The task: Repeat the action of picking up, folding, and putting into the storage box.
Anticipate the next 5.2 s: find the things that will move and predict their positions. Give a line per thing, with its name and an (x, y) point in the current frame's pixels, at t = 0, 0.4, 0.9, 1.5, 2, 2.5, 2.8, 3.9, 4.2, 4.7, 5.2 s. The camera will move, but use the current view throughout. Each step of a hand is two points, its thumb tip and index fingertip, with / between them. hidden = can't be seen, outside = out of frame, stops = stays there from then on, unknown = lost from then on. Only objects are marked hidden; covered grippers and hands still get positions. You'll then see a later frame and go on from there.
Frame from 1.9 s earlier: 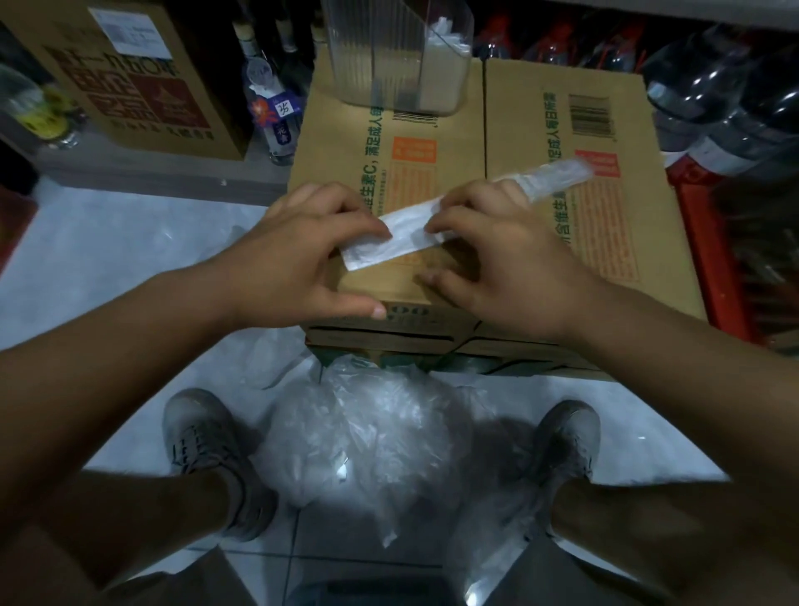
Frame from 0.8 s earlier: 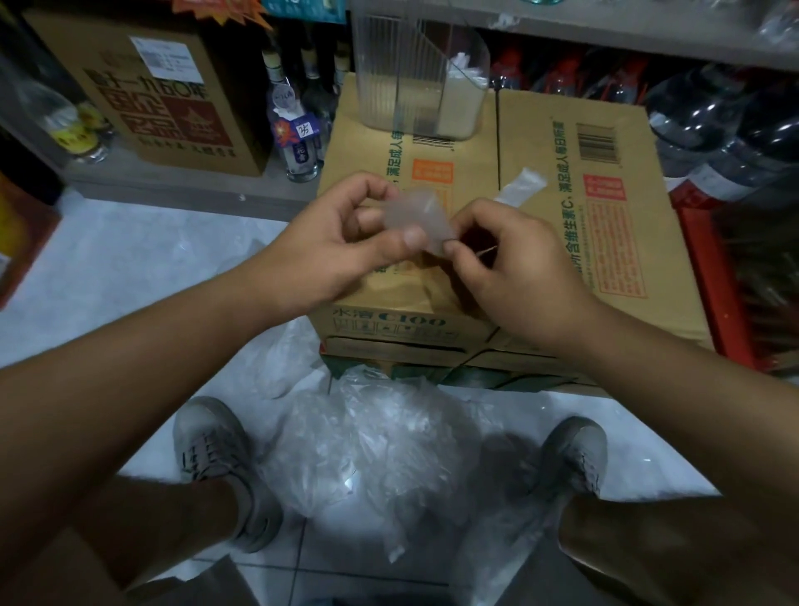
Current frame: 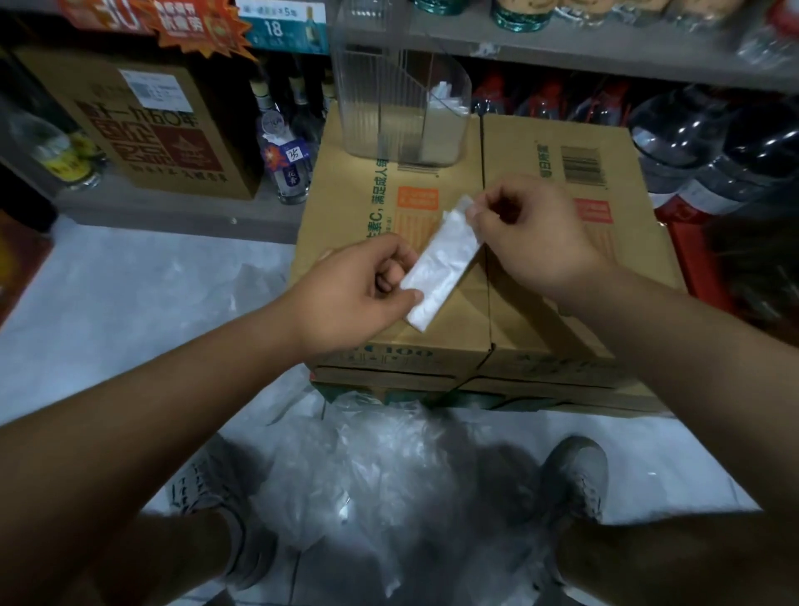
folded translucent plastic bag: (443, 264) (424, 268) (424, 270) (426, 272) (417, 286) (407, 277) (411, 268) (407, 280) (402, 311) (408, 298) (440, 189)
left hand: (422, 294)/(417, 274) (390, 278)/(401, 256) (376, 285)/(394, 256) (399, 311)/(399, 254) (383, 343)/(392, 306) (390, 334)/(394, 326) (398, 335)/(398, 304) (398, 277)/(390, 269) (392, 359)/(396, 310) (397, 315)/(401, 302) (394, 245)/(394, 209)
right hand: (473, 204)/(471, 217) (471, 235)/(464, 230) (471, 247)/(454, 234) (459, 306)/(446, 253) (444, 314)/(445, 269) (419, 361)/(419, 335) (417, 327)/(418, 325) (421, 268)/(406, 264) (417, 297)/(405, 290) (421, 303)/(420, 300) (452, 181)/(445, 186)

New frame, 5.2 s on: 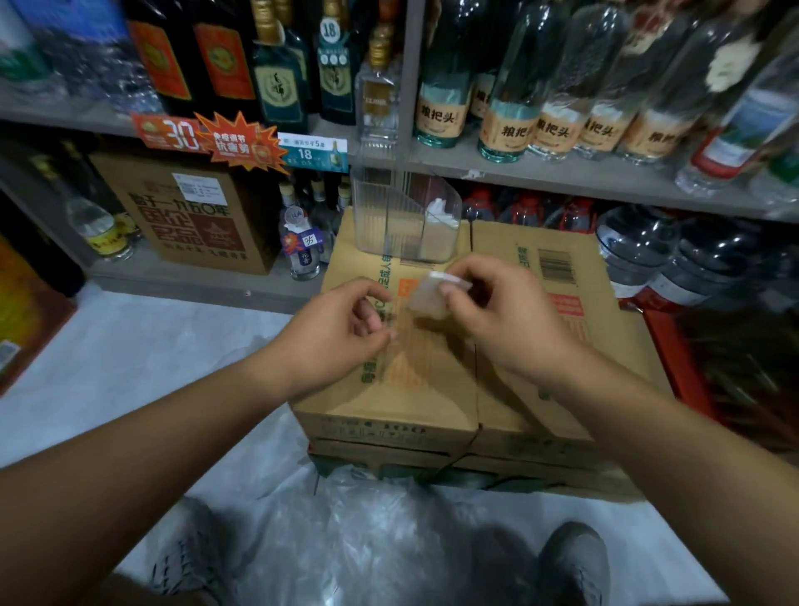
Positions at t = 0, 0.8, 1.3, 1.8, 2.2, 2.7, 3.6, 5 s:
folded translucent plastic bag: (433, 292) (433, 192) (442, 210) (444, 212) (444, 226) (443, 225) (442, 235) hidden
left hand: (395, 333)/(396, 303) (402, 194)/(365, 168) (394, 190)/(373, 172) (389, 194)/(372, 178) (397, 212)/(372, 191) (399, 212)/(371, 194) (395, 218)/(366, 194) (364, 538)/(337, 532)
right hand: (443, 287)/(438, 290) (444, 201)/(440, 196) (444, 206)/(443, 208) (441, 205)/(443, 211) (451, 239)/(441, 227) (429, 250)/(439, 227) (431, 245)/(438, 228) (401, 596)/(415, 562)

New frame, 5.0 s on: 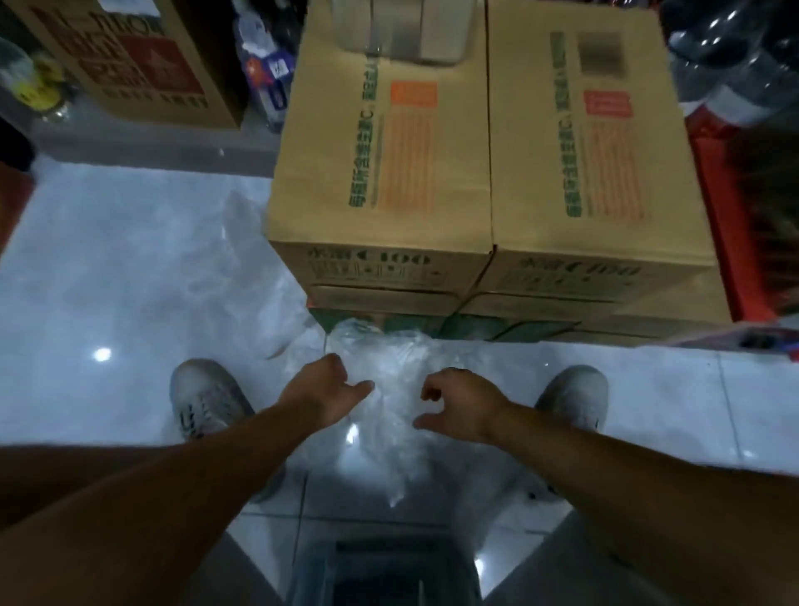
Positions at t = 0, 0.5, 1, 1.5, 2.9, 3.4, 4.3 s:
translucent plastic bag with handles: hidden (400, 382) (428, 341) (448, 239) (415, 89) (436, 86) (446, 66)
left hand: (373, 379)/(346, 376) (400, 367)/(384, 389) (383, 326)/(376, 326) (382, 185)/(371, 160) (317, 142)/(313, 149) (345, 152)/(321, 147) (314, 135)/(309, 121)
right hand: (412, 423)/(424, 398) (418, 392)/(420, 393) (460, 289)/(459, 296) (489, 171)/(490, 94) (521, 192)/(528, 197) (546, 29)/(535, 67) (678, 28)/(669, 53)

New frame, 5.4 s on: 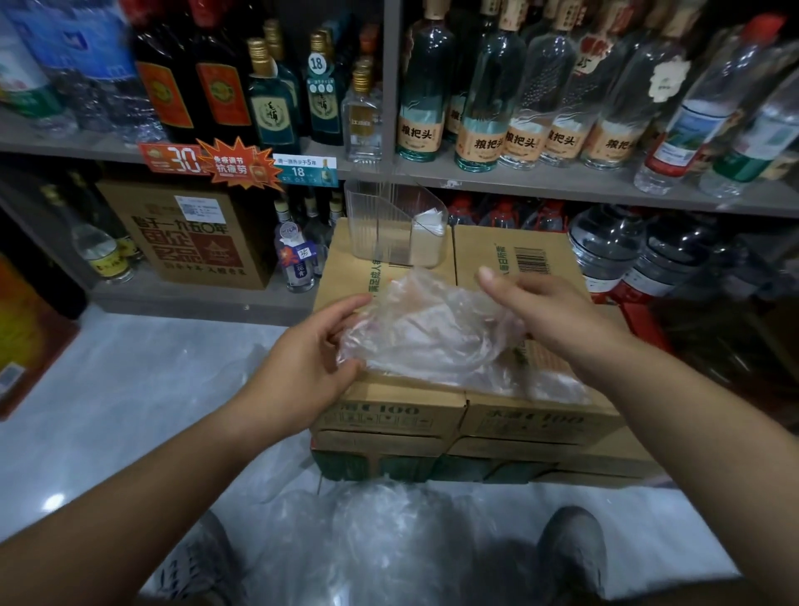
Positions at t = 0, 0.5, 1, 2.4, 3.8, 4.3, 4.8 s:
translucent plastic bag with handles: (437, 335) (400, 344) (414, 336) (417, 342) (414, 339) (418, 336) (409, 338)
left hand: (360, 363)/(370, 294) (372, 304)/(373, 299) (344, 289)/(353, 295) (323, 271)/(312, 271) (365, 370)/(354, 317) (386, 412)/(382, 372) (366, 384)/(374, 381)
right hand: (477, 272)/(476, 298) (433, 318)/(448, 313) (503, 262)/(500, 266) (535, 269)/(545, 268) (458, 374)/(468, 322) (439, 430)/(442, 397) (441, 407)/(445, 397)

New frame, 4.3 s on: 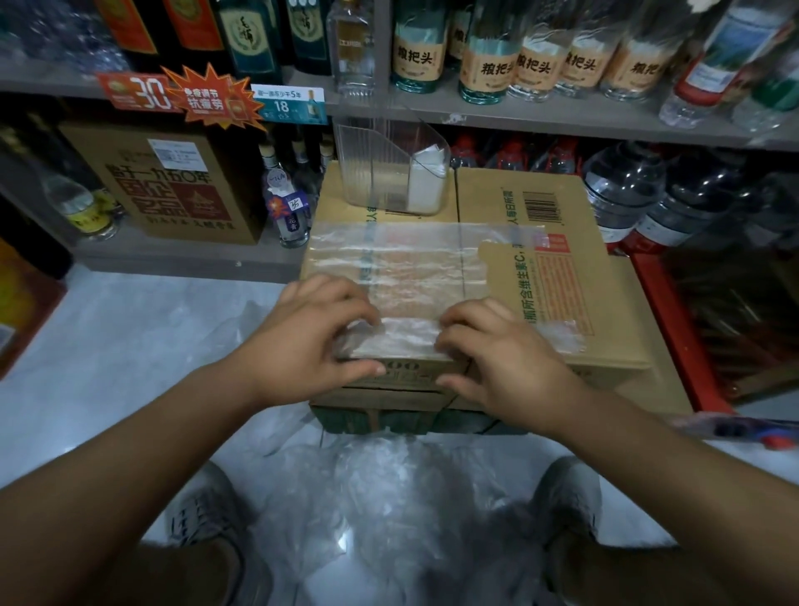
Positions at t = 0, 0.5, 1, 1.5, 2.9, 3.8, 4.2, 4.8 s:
translucent plastic bag with handles: (418, 287) (409, 289) (406, 267) (406, 271) (412, 275) (411, 268) (413, 260) (414, 261)
left hand: (385, 368)/(380, 326) (362, 339)/(371, 335) (333, 258)/(326, 250) (339, 258)/(319, 206) (371, 306)/(370, 292) (371, 301)/(367, 291) (331, 251)/(327, 250) (356, 253)/(356, 219)
right hand: (441, 385)/(444, 352) (443, 361)/(447, 351) (435, 230)/(433, 235) (421, 243)/(411, 240) (419, 316)/(433, 299) (429, 286)/(437, 292) (442, 255)/(442, 259) (442, 240)/(441, 246)

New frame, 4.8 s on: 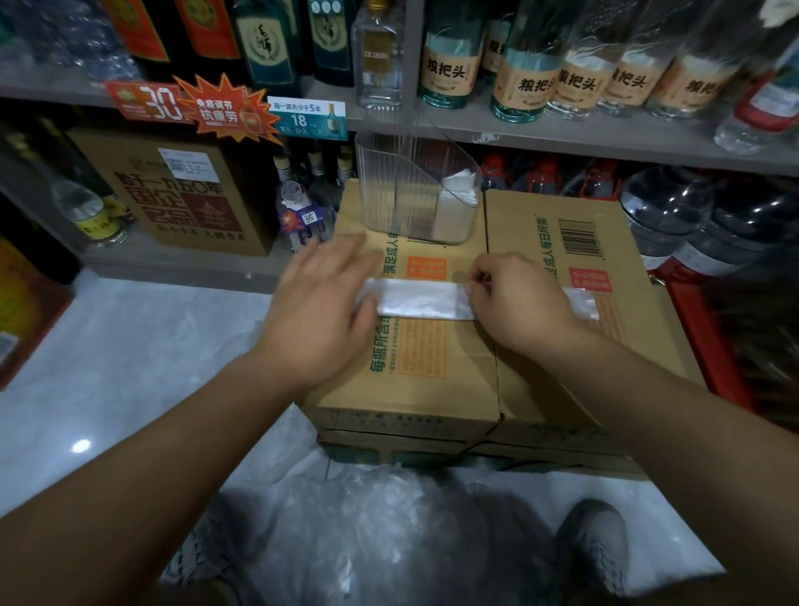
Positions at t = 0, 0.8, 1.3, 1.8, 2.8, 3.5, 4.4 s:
translucent plastic bag with handles: (439, 300) (438, 299) (422, 315) (404, 326) (450, 307) (421, 324) (409, 316)
left hand: (377, 293)/(376, 252) (394, 319)/(374, 264) (319, 311)/(312, 298) (338, 281)/(345, 261) (429, 356)/(428, 331) (406, 338)/(403, 318) (418, 370)/(381, 301)
right hand: (471, 277)/(469, 282) (431, 334)/(446, 277) (413, 346)/(416, 295) (414, 337)/(411, 329) (475, 273)/(468, 274) (462, 280)/(453, 277) (446, 285)/(431, 267)

